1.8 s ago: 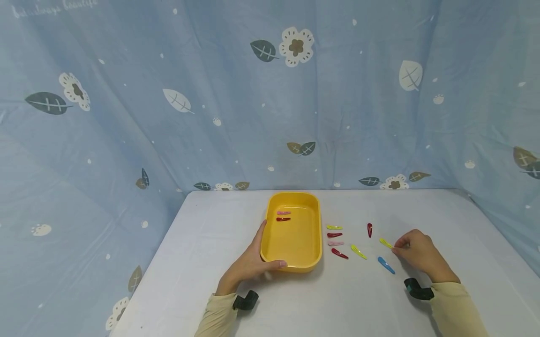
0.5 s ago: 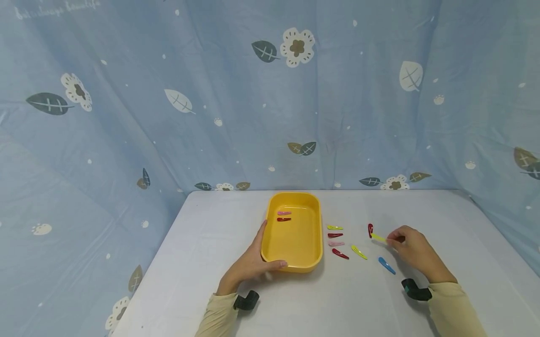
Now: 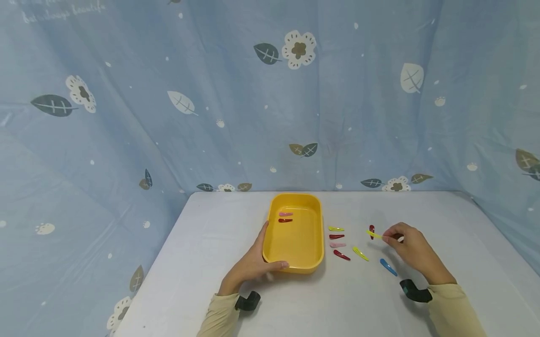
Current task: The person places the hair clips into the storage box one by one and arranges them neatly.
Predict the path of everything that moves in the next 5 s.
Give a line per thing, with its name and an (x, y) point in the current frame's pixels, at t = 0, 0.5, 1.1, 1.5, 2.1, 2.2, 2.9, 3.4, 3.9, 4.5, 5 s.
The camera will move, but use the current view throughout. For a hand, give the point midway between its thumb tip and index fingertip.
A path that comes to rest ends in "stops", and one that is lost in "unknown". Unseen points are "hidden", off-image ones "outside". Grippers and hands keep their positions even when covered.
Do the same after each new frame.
yellow hair clip: (375, 235) (363, 226) (347, 219) (338, 216) (322, 213) (319, 213) (299, 208) (291, 210) (285, 214) (282, 218) (282, 222)
right hand: (385, 242) (371, 232) (356, 223) (347, 220) (331, 216) (327, 216) (307, 212) (298, 214) (291, 217) (288, 221) (288, 224)

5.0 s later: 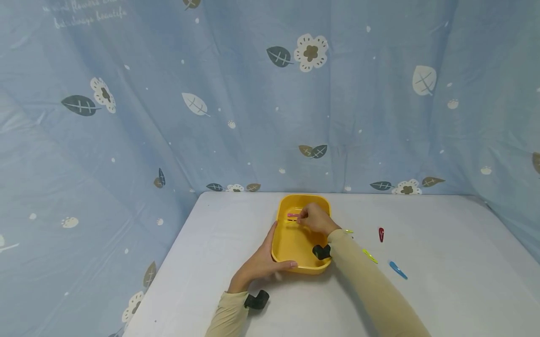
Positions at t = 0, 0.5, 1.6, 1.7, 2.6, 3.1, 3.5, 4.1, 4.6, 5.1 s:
right hand: (297, 225) (297, 227) (297, 230) (297, 230) (297, 229) (299, 212) (317, 199) (346, 203) (364, 212) (360, 225)

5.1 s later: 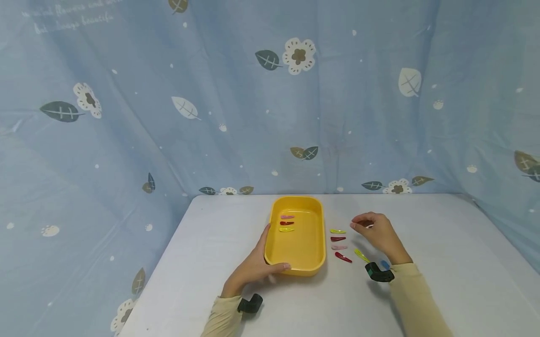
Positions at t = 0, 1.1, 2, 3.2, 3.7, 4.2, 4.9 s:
dark red hair clip: (337, 239) (337, 239) (337, 239) (339, 240) (337, 236) (333, 230) (320, 223)
right hand: (352, 226) (344, 241) (345, 244) (346, 242) (346, 238) (343, 232) (329, 225)

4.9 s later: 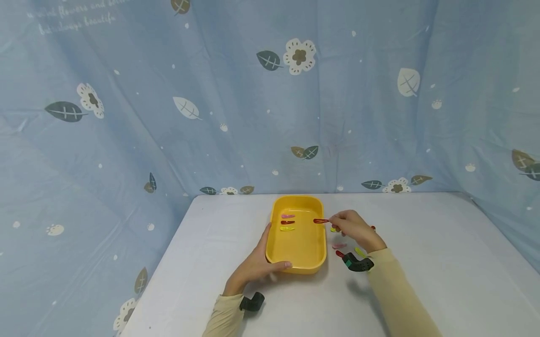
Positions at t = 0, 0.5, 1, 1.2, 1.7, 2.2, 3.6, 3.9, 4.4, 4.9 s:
dark red hair clip: (321, 221) (309, 216) (297, 218) (293, 220) (287, 224) (286, 229) (286, 233) stops
right hand: (330, 224) (317, 221) (305, 221) (302, 224) (295, 228) (293, 231) stops

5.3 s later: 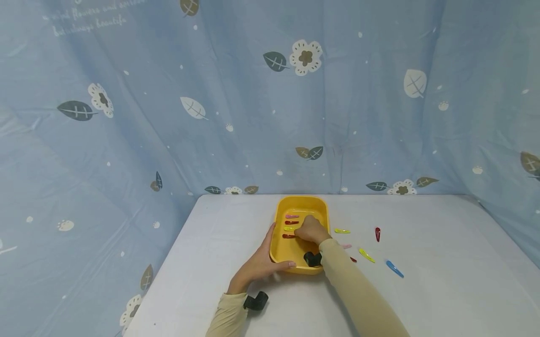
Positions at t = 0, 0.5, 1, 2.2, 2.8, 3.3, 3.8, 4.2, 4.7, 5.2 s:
right hand: (298, 234) (296, 224) (312, 205) (351, 231) (351, 243) (350, 248) stops

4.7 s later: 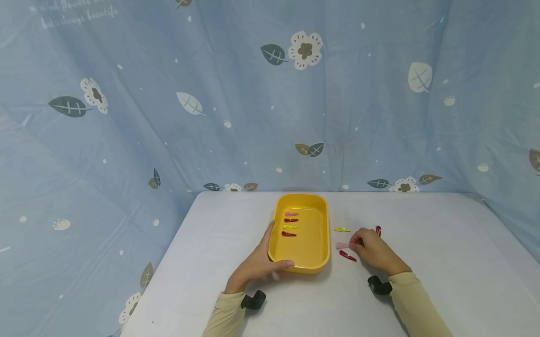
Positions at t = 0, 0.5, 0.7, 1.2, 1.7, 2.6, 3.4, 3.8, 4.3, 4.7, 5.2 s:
light pink hair clip: (343, 245) (343, 243) (341, 243) (343, 241) (342, 234) (339, 230) (318, 220) (307, 217) (297, 218) (293, 221) (289, 223)
right hand: (350, 249) (351, 249) (351, 248) (351, 245) (351, 239) (344, 231) (325, 224) (315, 223) (306, 224) (302, 226) (297, 228)

